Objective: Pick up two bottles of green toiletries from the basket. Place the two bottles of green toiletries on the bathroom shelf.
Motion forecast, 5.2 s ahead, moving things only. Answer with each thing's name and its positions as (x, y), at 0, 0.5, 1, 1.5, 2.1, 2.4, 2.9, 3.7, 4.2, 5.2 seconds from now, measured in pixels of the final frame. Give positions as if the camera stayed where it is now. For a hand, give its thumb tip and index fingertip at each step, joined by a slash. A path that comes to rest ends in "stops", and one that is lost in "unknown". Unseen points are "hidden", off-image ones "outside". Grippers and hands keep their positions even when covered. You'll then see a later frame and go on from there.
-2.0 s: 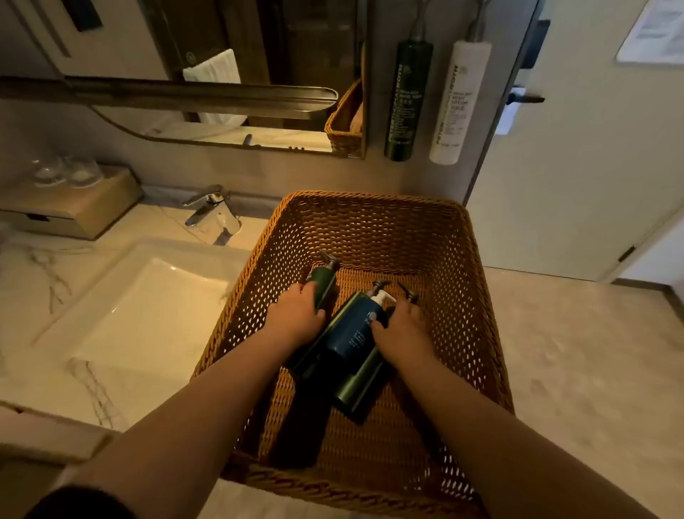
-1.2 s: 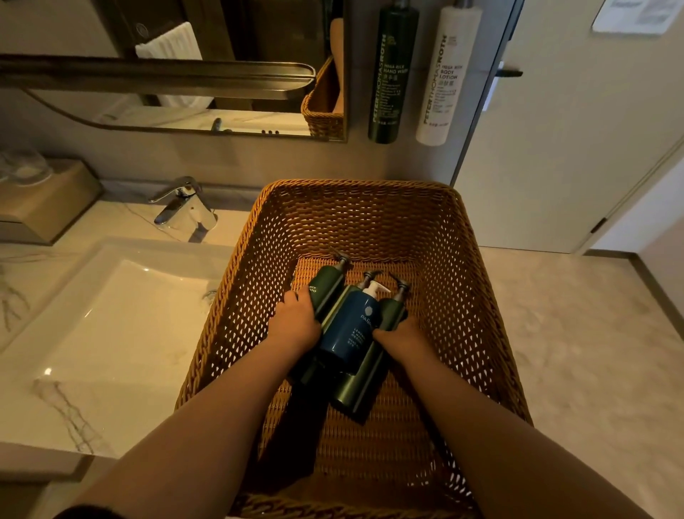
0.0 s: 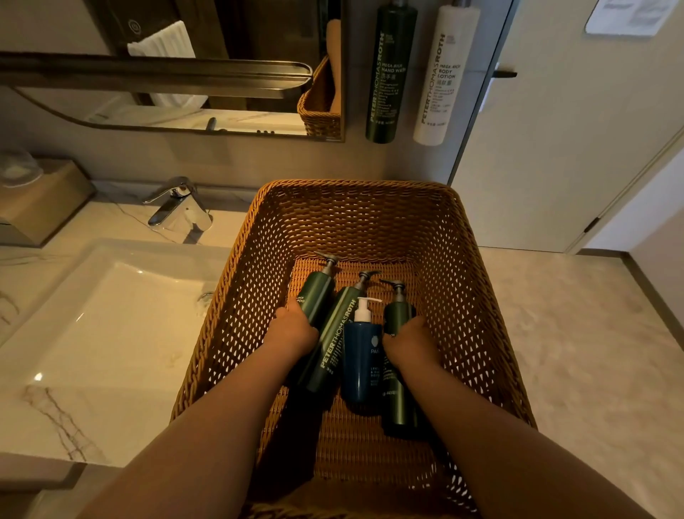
green shampoo pump bottle: (305, 310) (312, 297) (329, 271) (342, 284) outside outside hidden hidden hidden hidden
green body cleanser pump bottle: (400, 362) (402, 350) (400, 305) (441, 308) outside outside hidden hidden hidden hidden
left hand: (313, 329)/(290, 296) (320, 318)/(301, 289) (345, 288)/(325, 257) (364, 299)/(326, 244) outside/(310, 500) unknown
right hand: (383, 335)/(412, 322) (387, 320)/(416, 308) (383, 283)/(412, 256) (424, 277)/(452, 242) (531, 505)/(568, 424) outside unknown

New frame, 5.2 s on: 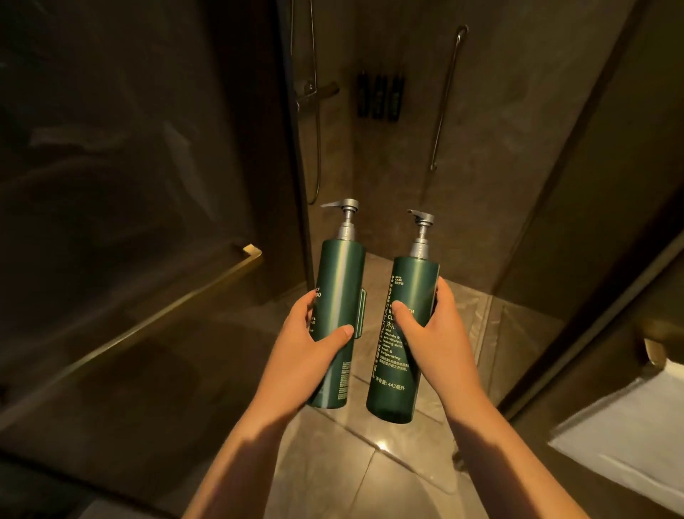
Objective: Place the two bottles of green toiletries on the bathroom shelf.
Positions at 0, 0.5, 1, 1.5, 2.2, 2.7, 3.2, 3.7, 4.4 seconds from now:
green shampoo pump bottle: (337, 312) (342, 223) (369, 168) (364, 133) (307, 73) (270, 40) (240, 35) (222, 46) (189, 48)
green body cleanser pump bottle: (404, 326) (386, 223) (407, 161) (396, 128) (335, 72) (294, 44) (276, 29) (250, 41) (221, 42)
left hand: (350, 325)/(319, 284) (347, 221)/(328, 198) (380, 162)/(361, 146) (378, 124)/(356, 110) (326, 69)/(307, 50) (299, 39)/(284, 14) (277, 35)/(254, 12) (258, 44)/(235, 22) (226, 48)/(200, 25)
right hand: (392, 302)/(409, 277) (376, 201)/(389, 181) (400, 143)/(409, 126) (393, 108)/(398, 95) (333, 52)/(339, 32) (304, 23)/(302, 2) (291, 11)/outside (267, 22)/outside (236, 26)/outside

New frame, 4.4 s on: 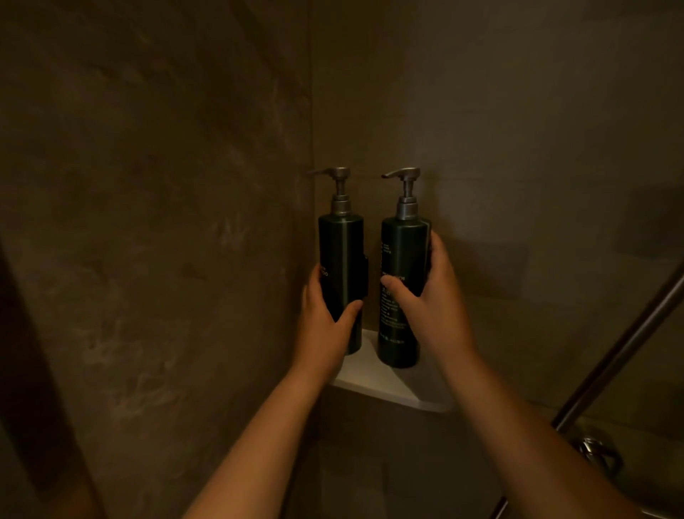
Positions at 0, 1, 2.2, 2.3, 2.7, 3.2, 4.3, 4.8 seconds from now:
left hand: (360, 299)/(324, 257) (361, 326)/(322, 278) outside outside outside unknown
right hand: (380, 277)/(418, 224) (395, 313)/(431, 273) outside outside outside unknown

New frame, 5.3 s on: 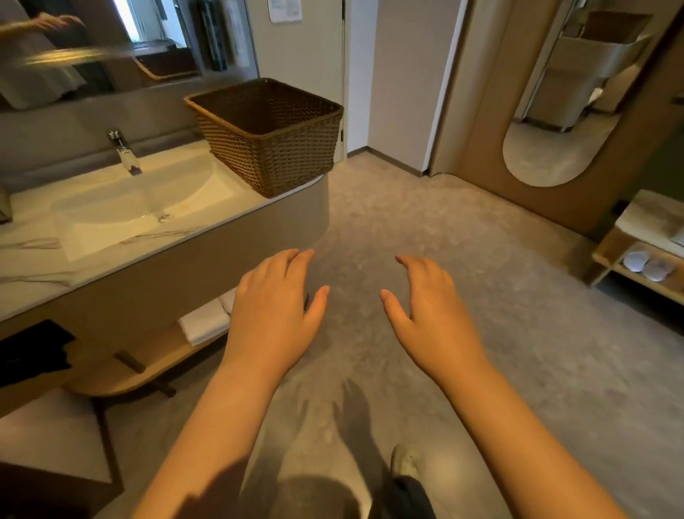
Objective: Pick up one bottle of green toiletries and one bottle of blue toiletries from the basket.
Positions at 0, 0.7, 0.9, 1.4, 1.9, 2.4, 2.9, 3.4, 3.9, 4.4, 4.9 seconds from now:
blue pump bottle: hidden (280, 136) (280, 136) (280, 136) (280, 136) (280, 136) (280, 136) (279, 145) (281, 149) stops
left hand: (321, 287)/(307, 253) (364, 147)/(350, 127) (348, 143)/(335, 124) (302, 113)/(289, 100) (269, 103)/(258, 91) (266, 108)/(253, 94) (269, 141)/(257, 127) (272, 154)/(256, 141) (274, 157)/(252, 146) (277, 158)/(250, 145) (277, 151)/(258, 149)
right hand: (382, 288)/(395, 253) (391, 147)/(396, 125) (375, 146)/(379, 129) (327, 117)/(328, 102) (288, 98)/(289, 85) (275, 99)/(275, 90) (273, 130)/(273, 122) (275, 146)/(270, 135) (278, 151)/(285, 142) stops

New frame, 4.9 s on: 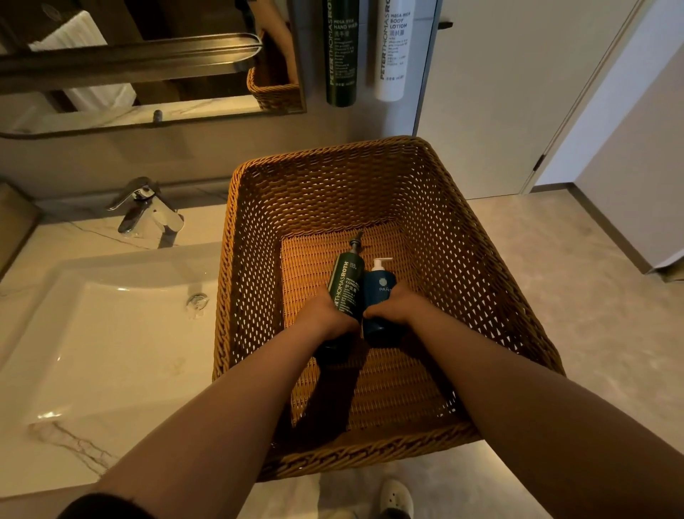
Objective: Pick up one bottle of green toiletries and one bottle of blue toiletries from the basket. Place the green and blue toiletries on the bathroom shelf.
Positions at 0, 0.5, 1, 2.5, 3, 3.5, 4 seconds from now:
green conditioner pump bottle: (342, 297) (354, 286) (374, 273) outside hidden hidden hidden
blue pump bottle: (381, 306) (394, 271) (435, 276) outside hidden hidden hidden
left hand: (357, 326)/(332, 290) (367, 305)/(343, 279) (379, 313)/(355, 258) outside unknown
right hand: (363, 314)/(391, 288) (378, 283)/(405, 261) (410, 287)/(445, 241) outside unknown

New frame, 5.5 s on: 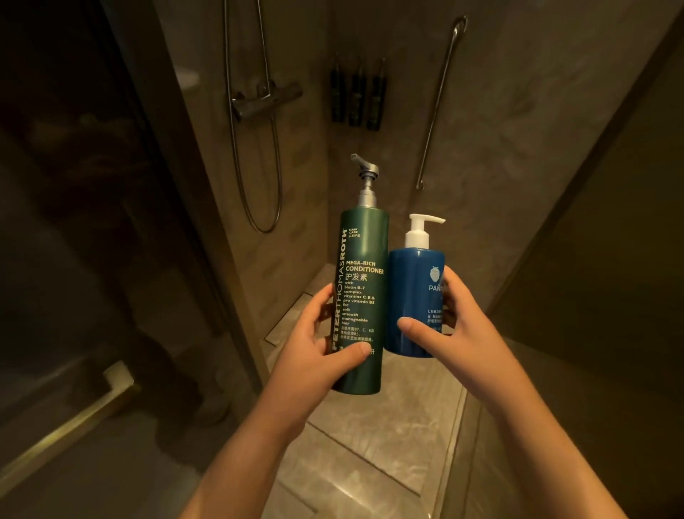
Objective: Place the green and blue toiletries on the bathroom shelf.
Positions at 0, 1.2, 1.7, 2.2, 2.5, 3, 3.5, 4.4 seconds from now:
green conditioner pump bottle: (359, 289) (350, 153) (309, 138) (240, 69) (217, 36) (192, 4) (174, 2) (142, 4)
blue pump bottle: (416, 297) (378, 142) (335, 123) (270, 63) (245, 39) (218, 14) (199, 14) (183, 32)
left hand: (371, 351)/(338, 284) (366, 176)/(339, 156) (327, 158)/(297, 139) (264, 103)/(227, 72) (245, 75)/(204, 37) (220, 51)/(183, 3) (204, 45)/(164, 1) (178, 57)/(142, 16)
right hand: (396, 317)/(430, 261) (373, 151)/(374, 126) (334, 131)/(332, 107) (273, 74)/(269, 43) (248, 51)/(240, 16) (226, 28)/outside (204, 29)/outside (186, 54)/(176, 6)

